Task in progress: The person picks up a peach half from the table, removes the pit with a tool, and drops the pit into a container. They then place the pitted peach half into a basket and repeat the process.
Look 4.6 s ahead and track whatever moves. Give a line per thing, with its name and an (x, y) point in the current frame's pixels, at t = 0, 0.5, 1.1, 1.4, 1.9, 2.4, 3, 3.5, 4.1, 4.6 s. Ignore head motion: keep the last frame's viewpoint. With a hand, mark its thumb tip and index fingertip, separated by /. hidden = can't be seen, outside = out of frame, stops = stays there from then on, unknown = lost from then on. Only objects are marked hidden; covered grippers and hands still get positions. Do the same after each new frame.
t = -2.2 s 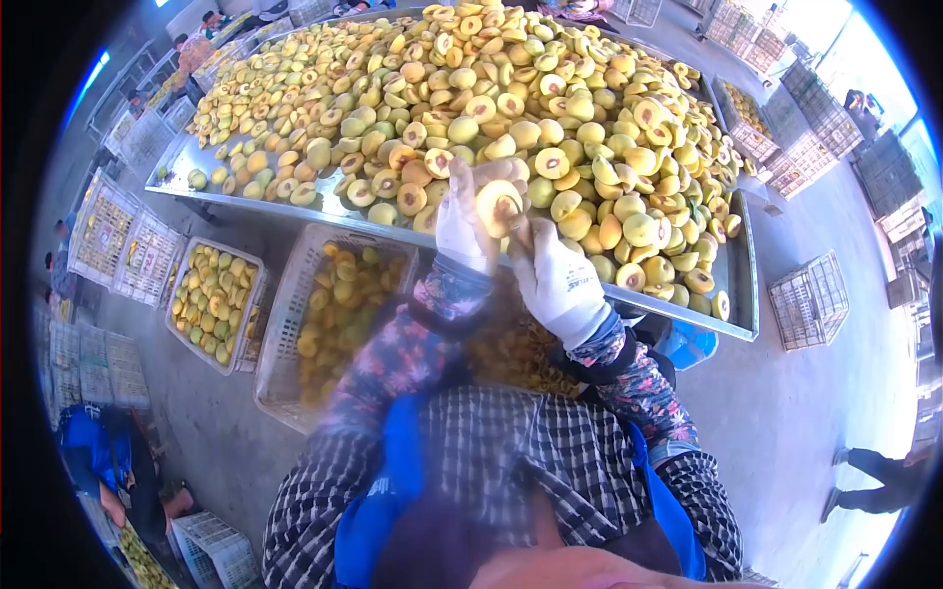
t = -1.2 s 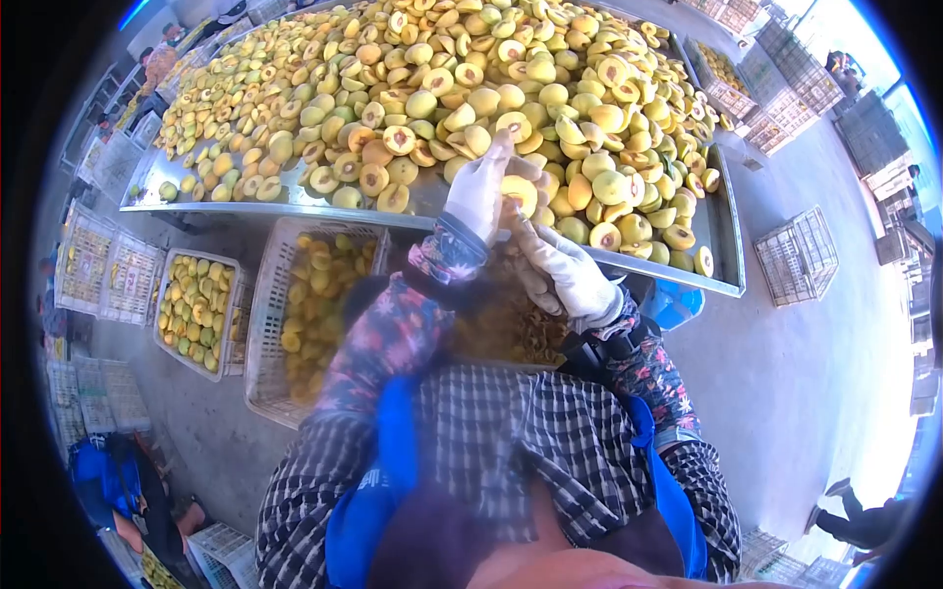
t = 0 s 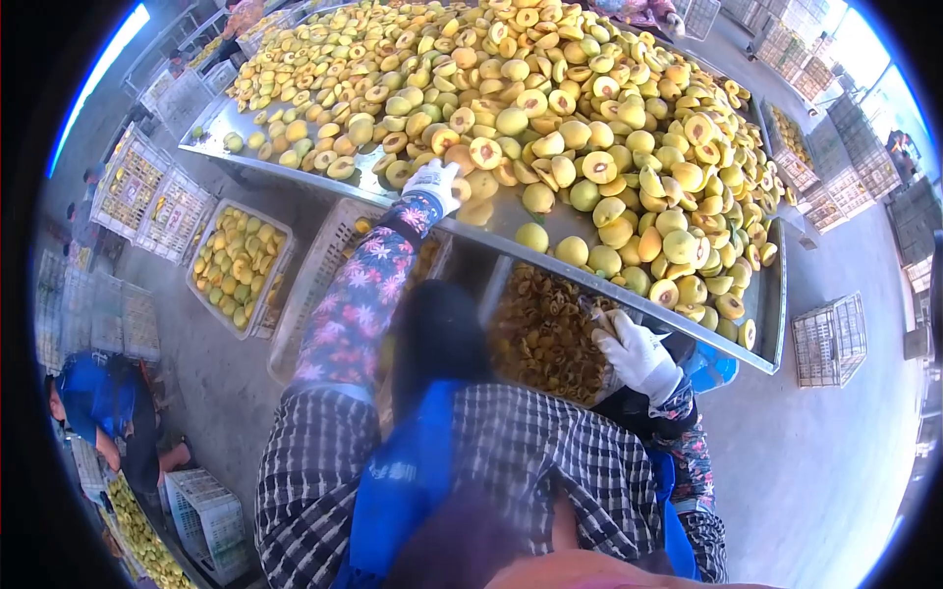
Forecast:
pitting knife: (601, 317) (602, 250) (601, 250) (605, 260) (590, 279) (585, 287) (595, 335) (615, 306) (622, 273) (605, 277)
orange-yellow peach half: hidden (543, 185) (591, 226) (592, 235) (582, 253) (587, 261) hidden hidden hidden hidden
yellow peach half: hidden hidden (482, 215) (482, 215) (482, 215) (482, 215) (482, 215) (536, 188) (603, 246) (605, 248)
left hand: (459, 195)/(458, 169) (542, 167)/(548, 157) (574, 196)/(595, 190) (588, 217)/(598, 197) (574, 196)/(600, 229) (578, 212)/(590, 233) (470, 205)/(463, 186) (543, 191)/(545, 174) (589, 210)/(618, 214) (595, 212)/(616, 217)
right hand: (600, 337)/(605, 324) (598, 288)/(600, 270) (595, 273)/(609, 258) (601, 280)/(611, 272) (587, 296)/(591, 263) (605, 296)/(576, 315) (597, 356)/(599, 331) (615, 325)/(619, 294) (613, 293)/(635, 268) (605, 298)/(600, 279)

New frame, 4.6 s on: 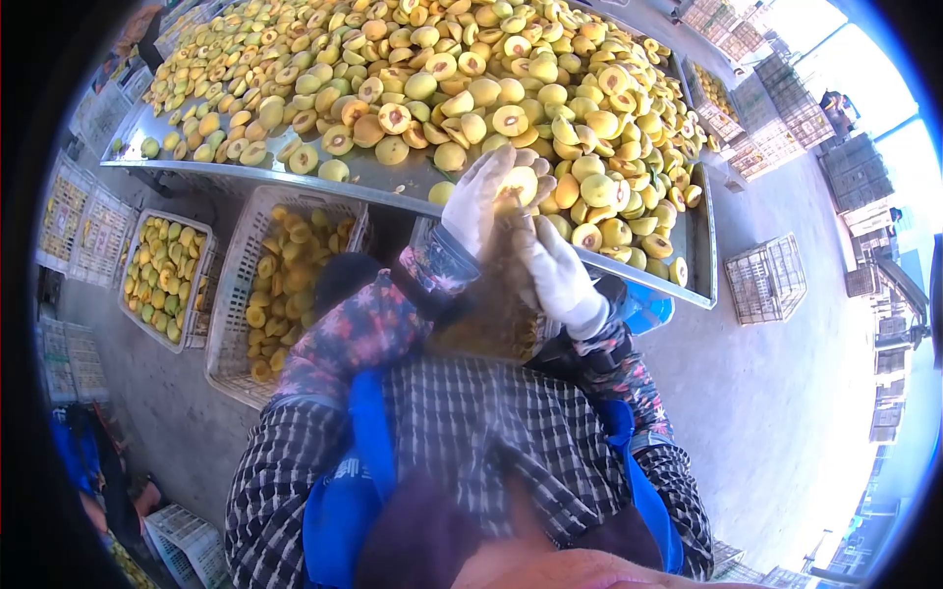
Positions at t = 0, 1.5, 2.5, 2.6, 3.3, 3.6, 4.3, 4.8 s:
pitting knife: (520, 218) (534, 298) (521, 280) (513, 250) (531, 197) (513, 198) (502, 213) (541, 263)
yellow peach half: (516, 186) (456, 189) hidden hidden hidden hidden hidden hidden
orange-yellow peach half: hidden hidden (403, 105) (415, 102) (499, 167) (496, 175) (508, 188) (525, 213)
left hand: (503, 151)/(526, 157) (432, 142)/(460, 154) (410, 99)/(406, 85) (409, 95)/(416, 81) (465, 133)/(503, 135) (476, 146)/(496, 134) (487, 147)/(509, 160) (526, 174)/(539, 188)
right hand: (522, 239)/(516, 222) (539, 320)/(537, 299) (524, 297)/(526, 285) (521, 268)/(520, 251) (523, 215)/(542, 190) (505, 225)/(524, 203) (503, 241)/(498, 240) (564, 269)/(538, 294)

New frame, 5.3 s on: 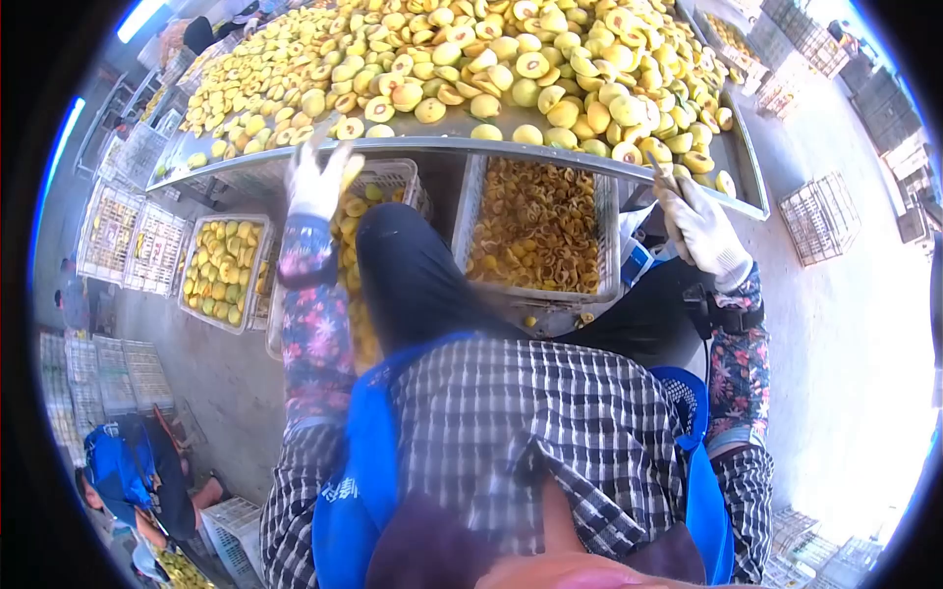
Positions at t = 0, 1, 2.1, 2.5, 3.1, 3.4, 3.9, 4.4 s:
pitting knife: (663, 180) (626, 119) (508, 97) (521, 108) (538, 115) (544, 165) (561, 194) (573, 169)
yellow peach half: hidden (437, 85) (488, 83) (510, 83) (539, 98) (509, 107) hidden hidden
yellow-green peach half: (430, 110) (430, 110) (430, 110) (430, 110) (430, 110) (430, 110) (430, 110) (431, 83)
peach pit: hidden hidden (489, 85) (507, 88) (523, 130) (531, 153) hidden hidden
left hand: (341, 145)/(324, 131) (445, 88)/(435, 82) (452, 57)/(486, 67) (482, 55)/(510, 70) (526, 61)/(550, 83) (498, 71)/(519, 90) (420, 114)/(407, 102) (413, 65)/(432, 70)
right hand: (665, 216)/(659, 192) (625, 126)/(622, 130) (510, 112)/(516, 99) (520, 119)/(523, 120) (558, 122)/(545, 145) (554, 166)/(548, 190) (573, 214)/(562, 182) (582, 190)/(577, 157)

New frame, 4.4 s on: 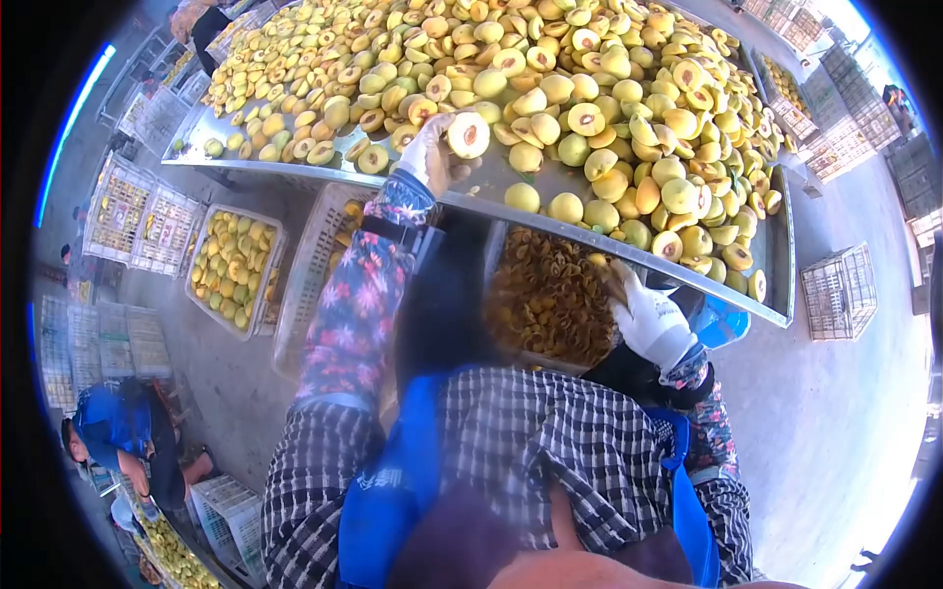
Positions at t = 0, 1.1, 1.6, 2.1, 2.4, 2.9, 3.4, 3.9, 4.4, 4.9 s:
pitting knife: (611, 275) (581, 207) (568, 215) (560, 228) (567, 228) (552, 247) (555, 257) (577, 290) (575, 303) (594, 286)
yellow-green peach half: (469, 135) (556, 184) (544, 196) (537, 210) (544, 209) (535, 219) (546, 228) hidden hidden hidden
yellow-green peach half: (404, 171) (404, 171) (404, 171) (404, 171) (404, 171) (404, 171) (404, 171) (404, 171) (415, 158) (432, 138)
peach pit: (470, 135) (563, 186) (550, 196) hidden hidden hidden hidden (571, 270) hidden hidden
left hand: (449, 113)/(472, 118) (527, 147)/(561, 145) (502, 154)/(554, 159) (509, 163)/(553, 180) (530, 160)/(559, 171) (535, 181)/(554, 187) (538, 181)/(556, 195) (531, 208)/(532, 203) (409, 164)/(395, 153) (395, 131)/(427, 116)
right hand: (617, 302)/(619, 261) (576, 238)/(583, 214) (567, 239)/(578, 214) (558, 255)/(573, 224) (570, 259)/(576, 228) (554, 262)/(553, 225) (572, 261)/(549, 276) (592, 296)/(572, 308) (582, 322)/(574, 293) (595, 307)/(590, 274)

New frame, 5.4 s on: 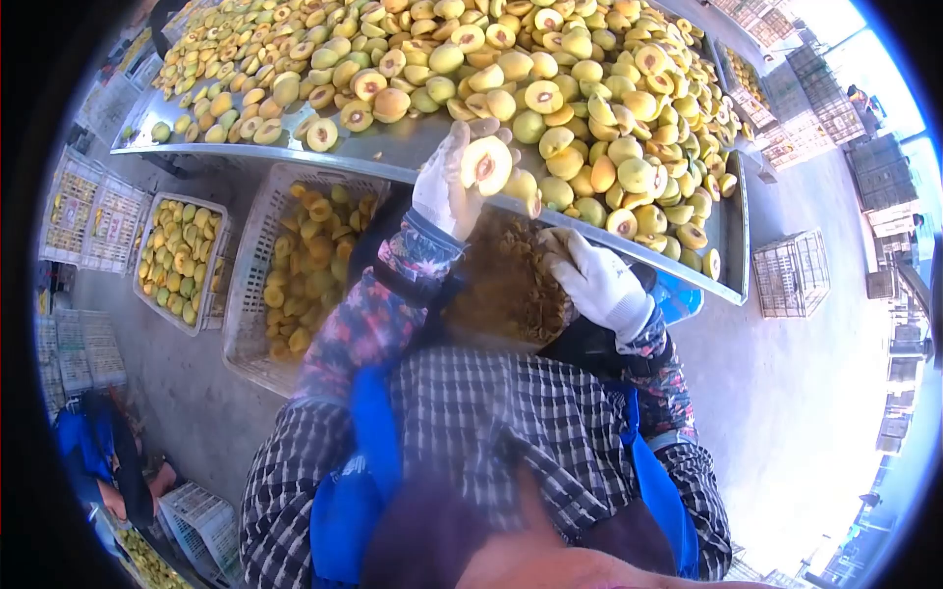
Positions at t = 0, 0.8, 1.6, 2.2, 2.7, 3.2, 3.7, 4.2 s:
pitting knife: (550, 243) (514, 219) (517, 270) (553, 282) (555, 249) (516, 213) (537, 223) (529, 244)
yellow-green peach half: (486, 165) (502, 190) (512, 193) hidden hidden hidden hidden hidden
yellow peach half: hidden hidden hidden hidden (489, 145) (504, 189) (519, 191) (508, 210)
peach pit: (485, 166) (502, 195) (514, 243) hidden hidden hidden hidden hidden
left hand: (460, 126)/(490, 127) (469, 149)/(506, 158) (481, 137)/(513, 159) (461, 155)/(444, 140) (463, 120)/(503, 117) (483, 151)/(518, 162) (504, 161)/(526, 160) (474, 147)/(518, 182)
right hand: (556, 265)/(554, 239) (514, 243)/(526, 225) (534, 285)/(505, 291) (557, 300)/(555, 279) (563, 281)/(560, 252) (520, 240)/(533, 207) (529, 246)/(538, 217) (526, 264)/(532, 248)

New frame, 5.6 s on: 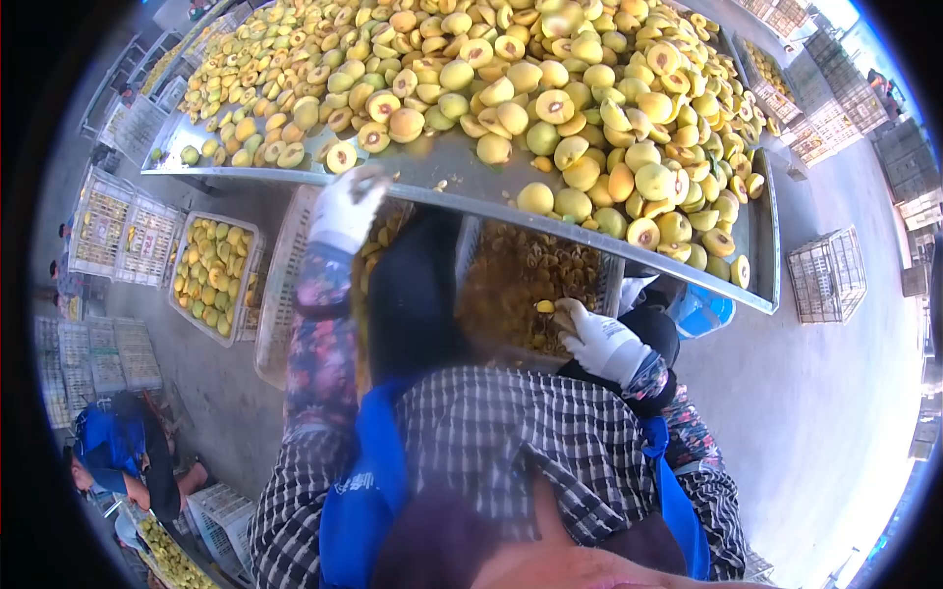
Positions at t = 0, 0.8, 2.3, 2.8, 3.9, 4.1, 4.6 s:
pitting knife: (563, 315) hidden (530, 253) (545, 280) (546, 274) (521, 212) (533, 240)
yellow peach half: hidden (491, 138) (517, 230) (521, 211) hidden hidden hidden
yellow peach half: hidden hidden hidden hidden (417, 124) (489, 182) (517, 203)
peach pit: hidden hidden (512, 236) (535, 249) hidden hidden hidden
left hand: (386, 182)/(380, 173) (484, 114)/(479, 96) (500, 169)/(535, 194) (500, 158)/(530, 171) (391, 107)/(413, 105) (454, 146)/(501, 167) (495, 177)/(515, 176)
right hand: (569, 339)/(565, 307) (559, 328)/(550, 305) (536, 277)/(542, 249) (568, 281)/(532, 299) (549, 296)/(544, 280) (525, 247)/(531, 212) (532, 262)/(544, 229)

